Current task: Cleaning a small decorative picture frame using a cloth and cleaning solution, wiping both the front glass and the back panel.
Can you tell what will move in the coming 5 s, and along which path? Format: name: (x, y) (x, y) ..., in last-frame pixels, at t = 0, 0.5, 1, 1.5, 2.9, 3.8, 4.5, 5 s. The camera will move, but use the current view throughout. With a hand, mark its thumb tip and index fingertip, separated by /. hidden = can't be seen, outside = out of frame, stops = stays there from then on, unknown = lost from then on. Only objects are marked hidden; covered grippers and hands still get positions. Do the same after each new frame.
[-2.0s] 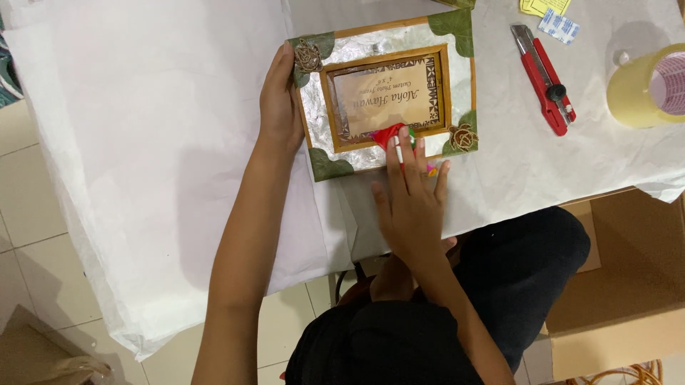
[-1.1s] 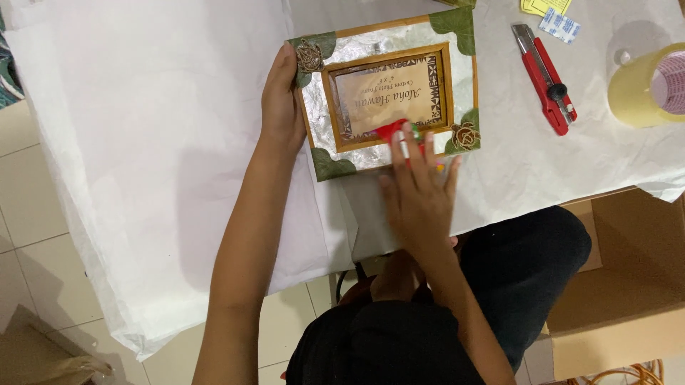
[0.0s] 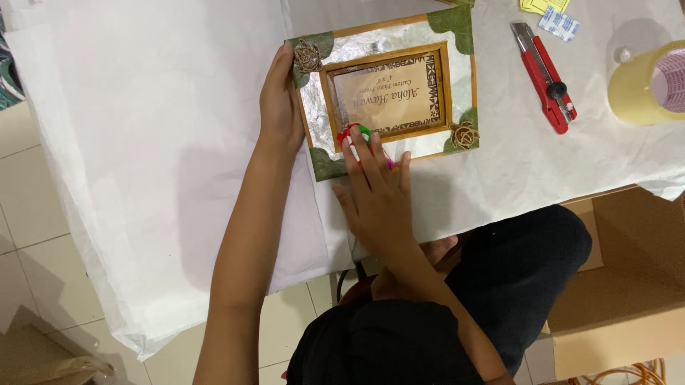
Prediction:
red multicolored cloth: (359, 142) (388, 137) (421, 128) (378, 136) (423, 125) (367, 133) (382, 130) (425, 122)
right hand: (336, 184)/(342, 145) (371, 173)/(379, 133) (399, 162)/(413, 126) (353, 172)/(367, 132) (403, 155)/(414, 120) (344, 172)/(356, 134) (366, 167)/(376, 128) (408, 151)/(416, 118)

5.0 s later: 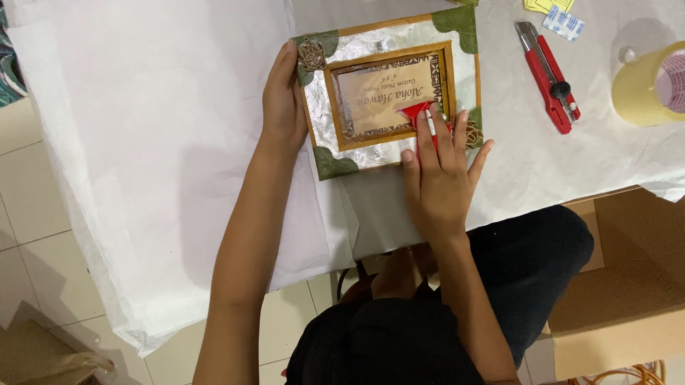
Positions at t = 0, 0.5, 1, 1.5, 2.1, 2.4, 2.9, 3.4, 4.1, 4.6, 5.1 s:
red multicolored cloth: (428, 121) (385, 125) (358, 130) (408, 119) (423, 113) (386, 120) (357, 127) (410, 109) (425, 105) (420, 106) (419, 99)
left hand: (294, 44)/(311, 48) (293, 43)/(313, 45) (293, 43)/(313, 45) (292, 44)/(312, 40) (292, 44)/(311, 45) (291, 44)/(311, 47) (290, 43)/(312, 44) (290, 45)/(308, 44) (293, 43)/(310, 45) (297, 55)/(310, 41) (300, 45)/(310, 33)
right hand: (411, 150)/(419, 117) (358, 163)/(376, 125) (332, 176)/(342, 132) (389, 152)/(398, 115) (399, 146)/(416, 108) (358, 159)/(376, 119) (328, 169)/(341, 128) (390, 141)/(402, 105) (397, 139)/(414, 103) (388, 145)/(410, 107) (387, 145)/(407, 101)

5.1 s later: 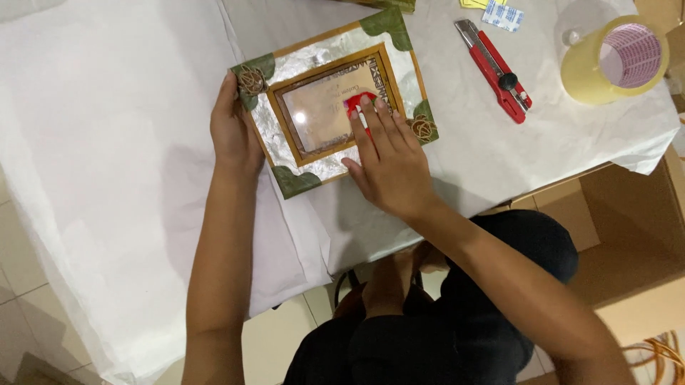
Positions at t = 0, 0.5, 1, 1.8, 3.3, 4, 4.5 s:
white picture frame with green corners: (335, 104) (335, 107) (335, 109) (270, 91) (324, 104) stops
red multicolored cloth: (363, 111) (358, 116) (349, 125) (291, 102) (355, 105) (353, 118) (369, 111)
left hand: (238, 74)/(248, 60) (232, 75)/(247, 73) (231, 78)/(247, 78) (164, 68)/(180, 60) (216, 75)/(231, 76) stops
right hand: (340, 159)/(352, 115) (346, 159)/(348, 123) (343, 165)/(338, 131) (290, 151)/(282, 110) (341, 148)/(346, 112) (348, 147)/(343, 124) (374, 128)/(385, 92)

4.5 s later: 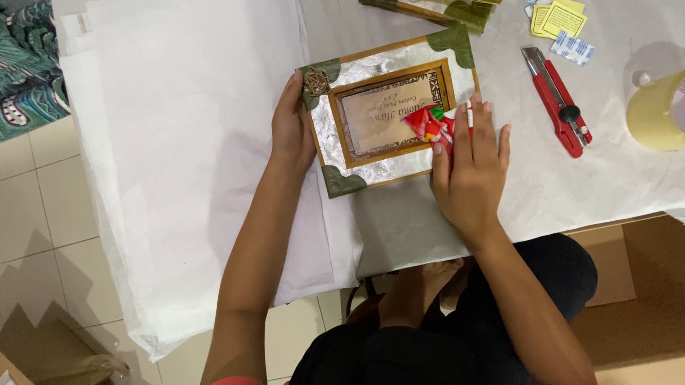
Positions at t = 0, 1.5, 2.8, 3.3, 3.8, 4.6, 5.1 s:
white picture frame with green corners: (394, 112) (398, 127) (398, 137) stops
red multicolored cloth: (440, 124) (456, 129) (471, 126) (453, 123) (459, 119) (454, 123) (461, 117)
left hand: (300, 73)/(312, 76) (302, 70)/(327, 71) (310, 74)/(334, 77) (310, 75)/(330, 84) stops
right hand: (441, 141)/(460, 108) (475, 135)/(492, 102) (486, 135)/(487, 103) (452, 139)/(460, 101) (459, 135)/(474, 98) (449, 140)/(461, 104) (456, 137)/(474, 99)

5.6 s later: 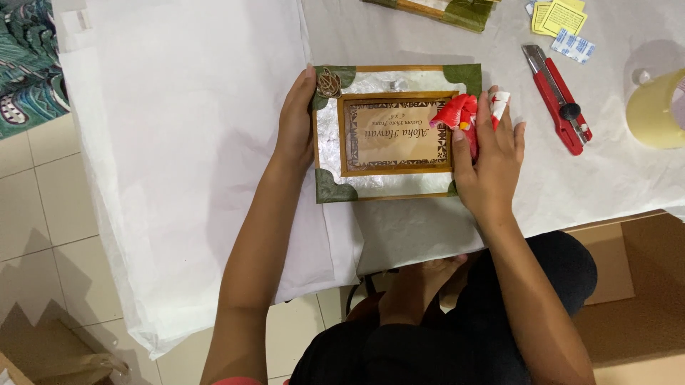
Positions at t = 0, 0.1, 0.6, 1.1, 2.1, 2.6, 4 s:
right hand: (459, 132)/(483, 94) (459, 133)/(488, 91) (449, 137)/(455, 101) (452, 134)/(465, 97) (448, 137)/(457, 99) (455, 133)/(475, 94) (452, 137)/(477, 96)

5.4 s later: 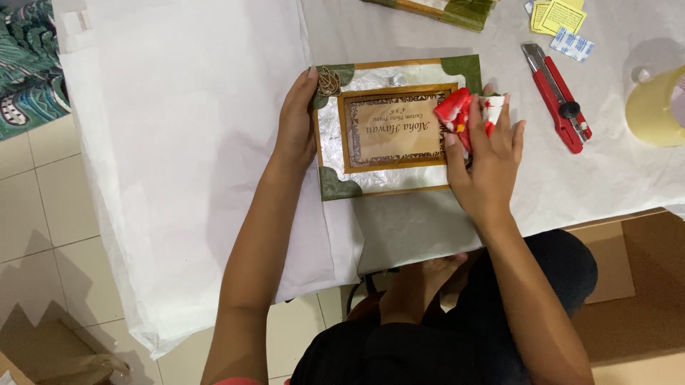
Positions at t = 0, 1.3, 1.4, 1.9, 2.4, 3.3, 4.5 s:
red multicolored cloth: (466, 112) (481, 111) (477, 113) (480, 106) (474, 121) (459, 154) (455, 160)
right hand: (452, 136)/(474, 98) (438, 148)/(454, 109) (439, 151)/(451, 114) (452, 140)/(467, 102) (445, 159)/(460, 124) (422, 191)/(432, 163) (412, 193)/(430, 159)

